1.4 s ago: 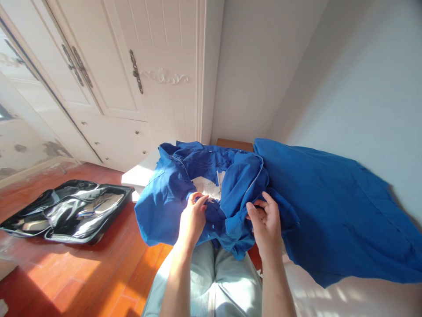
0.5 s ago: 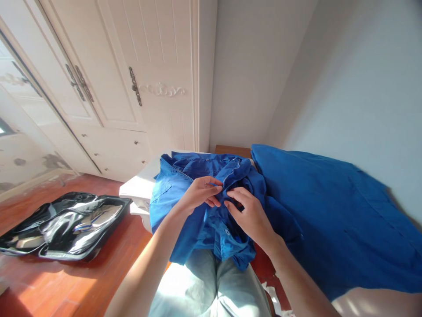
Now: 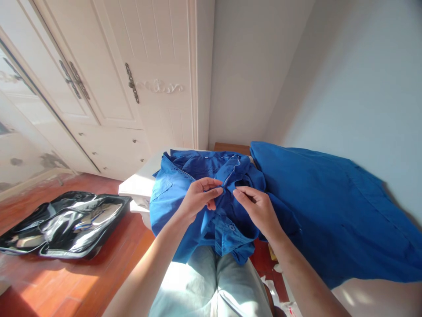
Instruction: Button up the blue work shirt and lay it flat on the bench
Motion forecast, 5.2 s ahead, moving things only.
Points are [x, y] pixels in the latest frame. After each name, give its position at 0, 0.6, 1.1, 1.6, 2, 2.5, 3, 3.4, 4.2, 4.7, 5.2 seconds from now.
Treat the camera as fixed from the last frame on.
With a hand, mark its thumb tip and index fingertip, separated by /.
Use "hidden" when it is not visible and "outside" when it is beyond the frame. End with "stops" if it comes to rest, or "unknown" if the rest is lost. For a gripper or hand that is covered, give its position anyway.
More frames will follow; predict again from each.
blue work shirt with reflective stripes: [212, 211] [214, 200] [214, 204] [214, 205] [215, 204] [216, 205] [208, 207] [206, 208] [209, 208] [206, 221] [209, 226]
left hand: [226, 190]/[223, 185] [214, 175]/[211, 178] [205, 173]/[202, 176] [213, 194]/[208, 186] [212, 200]/[214, 189] [204, 214]/[216, 200] [198, 195]/[200, 197] [197, 192]/[200, 192] [201, 210]/[212, 202] [210, 215]/[211, 213] [209, 220]/[205, 227]
right hand: [234, 192]/[230, 192] [256, 203]/[256, 189] [241, 224]/[240, 220] [248, 226]/[249, 211] [247, 228]/[251, 205] [255, 207]/[253, 187] [240, 218]/[239, 222] [235, 229]/[233, 233] [235, 219]/[230, 227] [220, 213]/[216, 218] [218, 218]/[212, 219]

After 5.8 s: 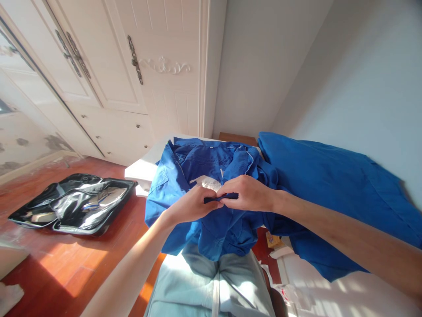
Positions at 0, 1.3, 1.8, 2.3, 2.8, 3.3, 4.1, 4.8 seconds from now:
blue work shirt with reflective stripes: [215, 215] [219, 213] [219, 212] [220, 210] [221, 208] [221, 208] [221, 207] [214, 209]
left hand: [223, 204]/[217, 211] [227, 202]/[216, 213] [225, 202]/[219, 213] [221, 199]/[224, 205] [223, 200]/[225, 207] [225, 199]/[232, 198] [226, 195]/[226, 202] [192, 209]/[207, 197]
right hand: [223, 201]/[214, 200] [225, 197]/[219, 194] [225, 199]/[220, 195] [223, 205]/[220, 195] [231, 199]/[226, 206] [235, 198]/[225, 202] [228, 195]/[222, 195] [253, 215]/[238, 218]

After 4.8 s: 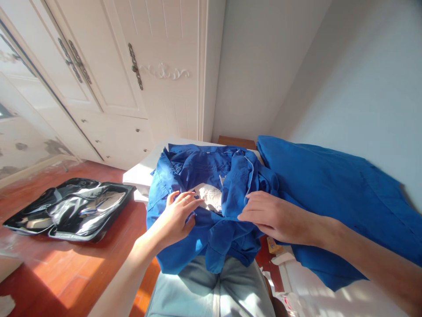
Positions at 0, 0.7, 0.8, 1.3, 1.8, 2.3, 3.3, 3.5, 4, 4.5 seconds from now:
blue work shirt with reflective stripes: [214, 215] [212, 208] [212, 208] [214, 202] [220, 209] [223, 210] [224, 213] [224, 214] stops
left hand: [192, 214]/[207, 202] [185, 191]/[195, 188] [184, 189]/[192, 187] [205, 188]/[212, 183] [226, 195]/[230, 196] [226, 196]/[233, 196] [228, 193]/[228, 183] [228, 191]/[228, 183] [235, 194]/[228, 184] [231, 206]/[233, 189]
right hand: [253, 221]/[238, 224] [261, 194]/[257, 203] [262, 192]/[257, 199] [250, 190]/[245, 198] [238, 192]/[230, 196] [234, 196]/[231, 196] [231, 198]/[229, 195] [230, 199]/[229, 194] [232, 197]/[232, 196] [233, 206]/[230, 201]

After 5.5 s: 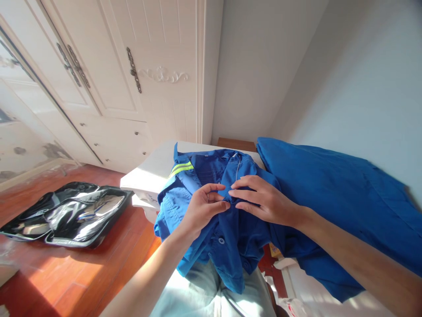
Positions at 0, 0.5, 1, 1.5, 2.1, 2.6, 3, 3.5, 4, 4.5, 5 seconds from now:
blue work shirt with reflective stripes: [222, 218] [222, 218] [223, 219] [223, 219] [224, 219] [225, 219] [225, 219] [226, 219] [228, 220] [229, 220] [232, 221]
left hand: [235, 204]/[226, 189] [236, 206]/[228, 190] [237, 204]/[228, 188] [237, 204]/[226, 196] [236, 203]/[222, 198] [234, 204]/[230, 196] [236, 205]/[232, 196] [233, 201]/[235, 194] [231, 200]/[234, 197] [229, 200]/[232, 203] [231, 202]/[232, 207]
right hand: [239, 206]/[228, 195] [236, 202]/[228, 199] [234, 208]/[228, 198] [234, 203]/[225, 197] [235, 205]/[225, 195] [235, 200]/[233, 200] [238, 200]/[232, 201] [238, 197]/[234, 198] stops

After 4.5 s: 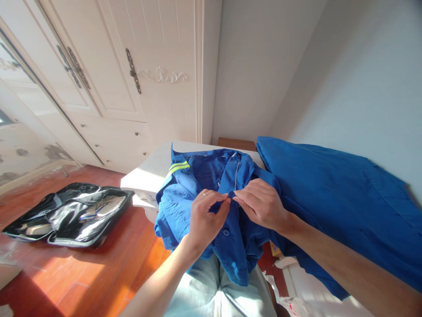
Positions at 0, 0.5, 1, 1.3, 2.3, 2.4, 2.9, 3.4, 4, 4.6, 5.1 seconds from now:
blue work shirt with reflective stripes: [228, 218] [231, 220] [231, 218] [227, 219] [224, 220] [224, 220] [224, 220] [225, 215] [215, 213] stops
left hand: [229, 199]/[231, 202] [230, 201]/[231, 206] [227, 204]/[231, 204] [230, 202]/[232, 198] [225, 205]/[233, 196] [225, 205]/[233, 196] [231, 206]/[235, 201] [217, 209]/[226, 200] [185, 196]/[195, 189] [196, 193]/[203, 186] [196, 188]/[203, 189]
right hand: [236, 198]/[234, 196] [237, 198]/[235, 198] [239, 201]/[233, 198] [240, 202]/[234, 200] [236, 206]/[235, 204] [235, 205]/[233, 203] [236, 201]/[232, 200] [252, 193]/[241, 186] [258, 186]/[252, 189] [241, 177]/[240, 176] [236, 185]/[236, 187]

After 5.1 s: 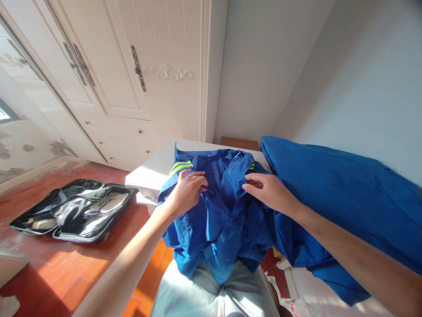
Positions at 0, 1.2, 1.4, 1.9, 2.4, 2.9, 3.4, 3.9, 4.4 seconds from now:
blue work shirt with reflective stripes: [219, 210] [224, 210] stops
left hand: [201, 187]/[208, 189] [223, 183]/[228, 183] [223, 185]/[228, 184] [223, 187]/[228, 188] [225, 183]/[230, 186] [233, 184]/[233, 184] [234, 185]/[234, 185] [232, 189]/[233, 189] [231, 189]/[232, 190]
right hand: [242, 185]/[242, 187] [238, 189]/[224, 188] [235, 187]/[223, 184] [233, 187]/[223, 184] [232, 184]/[225, 184] [234, 186]/[229, 181] [233, 190]/[229, 183] [235, 188]/[232, 189] [237, 187]/[235, 191]

